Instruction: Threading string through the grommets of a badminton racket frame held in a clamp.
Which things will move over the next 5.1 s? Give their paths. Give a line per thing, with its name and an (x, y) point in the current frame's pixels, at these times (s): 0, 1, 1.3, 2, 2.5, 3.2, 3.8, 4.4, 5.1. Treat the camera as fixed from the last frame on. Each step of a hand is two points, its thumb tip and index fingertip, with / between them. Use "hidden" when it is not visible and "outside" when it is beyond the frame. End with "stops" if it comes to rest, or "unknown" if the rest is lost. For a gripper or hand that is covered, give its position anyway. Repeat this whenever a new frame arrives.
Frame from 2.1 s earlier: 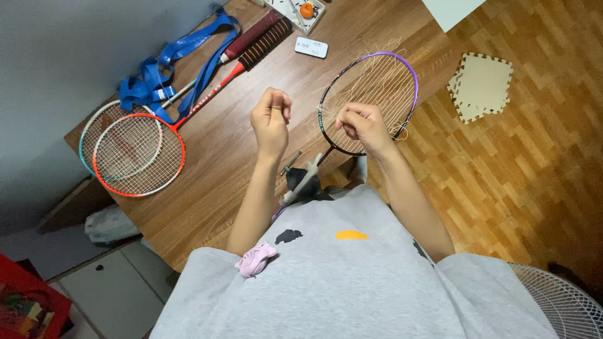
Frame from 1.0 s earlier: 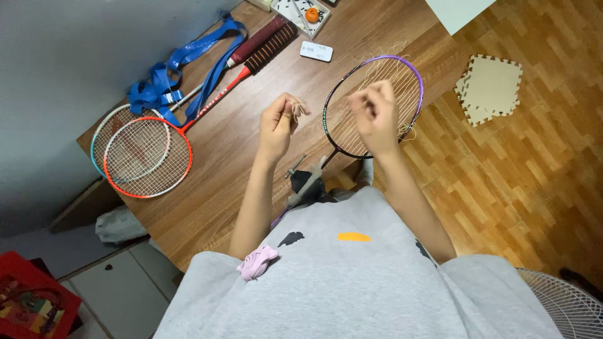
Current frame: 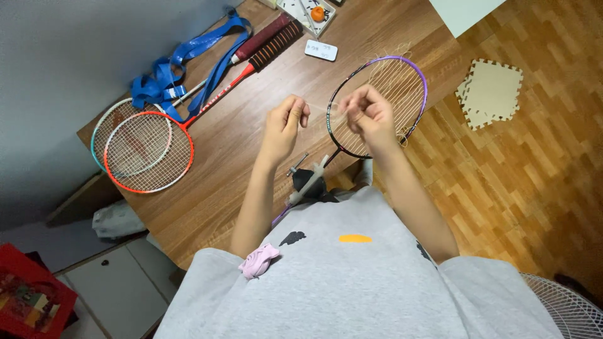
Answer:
thin cream racket string: (325, 110) (322, 115) (326, 104) (323, 100) (346, 105) (391, 123) (375, 127) (363, 126) (362, 128)
left hand: (301, 101)/(306, 114) (293, 99)/(297, 111) (286, 93)/(295, 103) (300, 95)/(306, 102) (313, 129)/(315, 141) (374, 127)/(380, 124) (365, 129)/(367, 129) (356, 126)/(360, 126) (354, 129)/(358, 129)
right hand: (351, 103)/(354, 106) (361, 106)/(378, 117) (384, 85)/(383, 100) (358, 110)/(373, 119) (377, 89)/(364, 86) (409, 120)/(412, 112) (382, 126)/(384, 123) (368, 126)/(369, 118) (369, 128)/(370, 128)

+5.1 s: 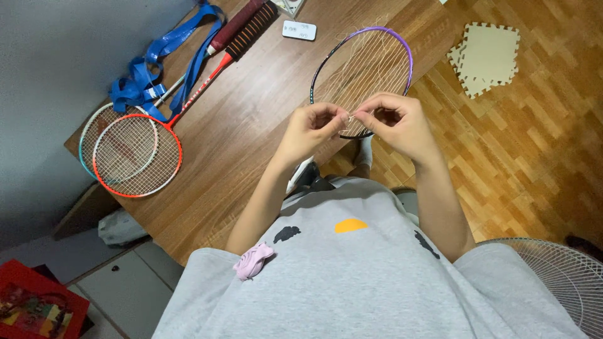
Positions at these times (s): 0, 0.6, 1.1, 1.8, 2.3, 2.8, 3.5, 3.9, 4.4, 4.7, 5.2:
left hand: (343, 118)/(347, 118) (343, 120)/(347, 117) (339, 116)/(343, 115) (339, 114)/(342, 116) (340, 113)/(344, 115) (337, 112)/(342, 112) (338, 113)/(342, 112) (341, 113)/(341, 114) (339, 111)/(338, 110) stops
right hand: (357, 117)/(358, 116) (358, 115)/(359, 115) (347, 121)/(352, 114) (357, 112)/(357, 107) (350, 109)/(355, 92) (346, 116)/(347, 106) (353, 116)/(353, 104) (347, 114)/(350, 108) (345, 115)/(346, 101) (350, 113)/(352, 107) (360, 114)/(359, 103)

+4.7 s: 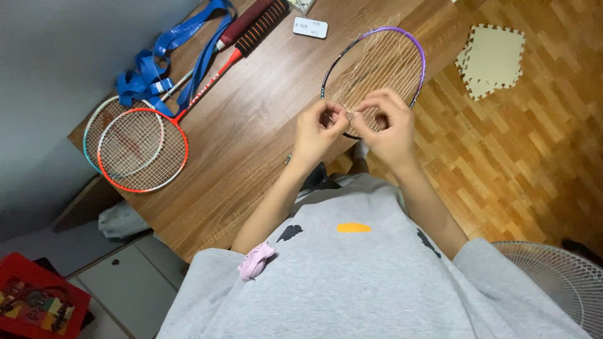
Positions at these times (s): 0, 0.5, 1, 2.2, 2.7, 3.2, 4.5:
thin cream racket string: (350, 114) (352, 115) (353, 110) (372, 107) (338, 100) (353, 91) (370, 88)
left hand: (345, 115)/(343, 113) (344, 116)/(341, 113) (333, 113)/(330, 111) (340, 111)/(341, 112) (334, 97)/(337, 97) (352, 96)/(351, 90) (375, 98)/(354, 71)
right hand: (356, 115)/(359, 109) (366, 116)/(365, 105) (394, 100)/(385, 116) (434, 105)/(431, 109) (547, 54)/(538, 52) (357, 94)/(355, 92) (382, 89)/(379, 85)

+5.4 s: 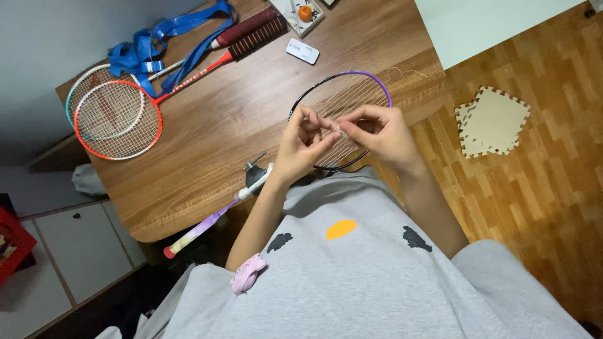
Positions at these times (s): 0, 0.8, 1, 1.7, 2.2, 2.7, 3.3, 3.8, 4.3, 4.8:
thin cream racket string: (337, 129) (341, 123) (336, 121) (338, 120) (338, 120) (341, 120) stops
left hand: (335, 134)/(318, 124) (333, 127)/(306, 126) (328, 123)/(303, 129) (336, 124)/(317, 126) (335, 127)/(312, 131) (338, 125)/(311, 133) (342, 126)/(315, 135) (339, 126)/(313, 133) (341, 126)/(314, 135) (339, 123)/(310, 131)
right hand: (344, 126)/(341, 123) (363, 116)/(356, 125) (352, 123)/(353, 110) (342, 124)/(344, 116) (367, 121)/(370, 116) (344, 125)/(345, 117) (348, 123)/(351, 115) stops

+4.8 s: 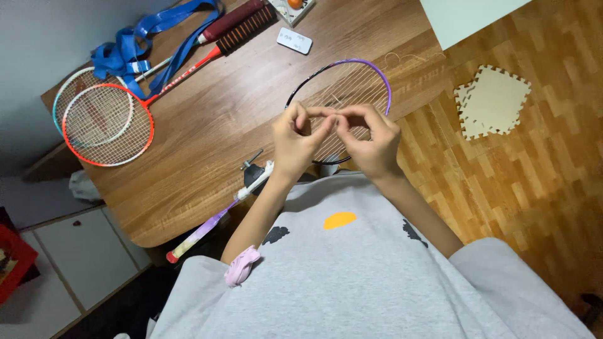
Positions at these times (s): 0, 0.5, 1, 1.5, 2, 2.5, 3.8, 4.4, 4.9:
thin cream racket string: (335, 113) (337, 114) (337, 118) (337, 121) (338, 123) (325, 113) (311, 109) (315, 106) (350, 137)
left hand: (332, 118)/(303, 128) (332, 120)/(304, 130) (334, 124)/(304, 128) (335, 125)/(306, 131) (334, 127)/(307, 129) (315, 115)/(298, 122) (254, 122)/(252, 124) (240, 119)/(240, 122) (330, 144)/(321, 83)
right hand: (338, 117)/(343, 111) (340, 119)/(345, 112) (342, 122)/(341, 117) (338, 123)/(343, 119) (341, 121)/(336, 123) (351, 111)/(340, 106) (362, 91)/(358, 101) (399, 73)/(387, 92) (387, 92)/(381, 56)

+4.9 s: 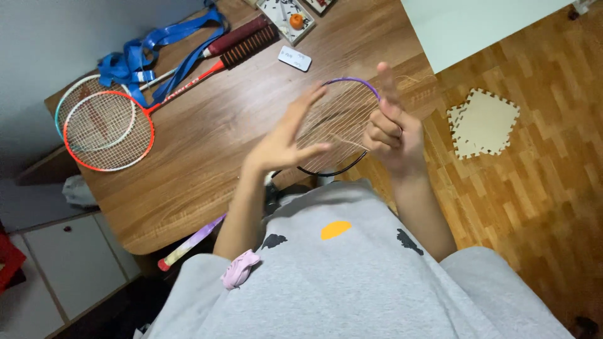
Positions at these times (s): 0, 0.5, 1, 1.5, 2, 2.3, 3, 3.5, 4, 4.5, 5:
thin cream racket string: (351, 143) (392, 94) (357, 107) (347, 101) (330, 123) (335, 129) (337, 127) (337, 130) (320, 127) (321, 120) (323, 121)
left hand: (331, 149)/(325, 89) (338, 71)/(364, 64) (346, 88)/(368, 86) (337, 94)/(358, 91) (328, 130)/(330, 117) (325, 128)/(331, 126) (320, 123)/(321, 131) (320, 123)/(319, 127) (296, 106)/(294, 111) (289, 107)/(288, 115) (317, 121)/(323, 104)
right hand: (388, 100)/(383, 66) (451, 113)/(449, 96) (357, 125)/(368, 122) (349, 106)/(356, 101) (333, 124)/(335, 124) (340, 125)/(338, 130) (359, 117)/(353, 125) (362, 106)/(351, 112) (344, 131)/(336, 149) (352, 120)/(349, 142) (339, 120)/(327, 128)

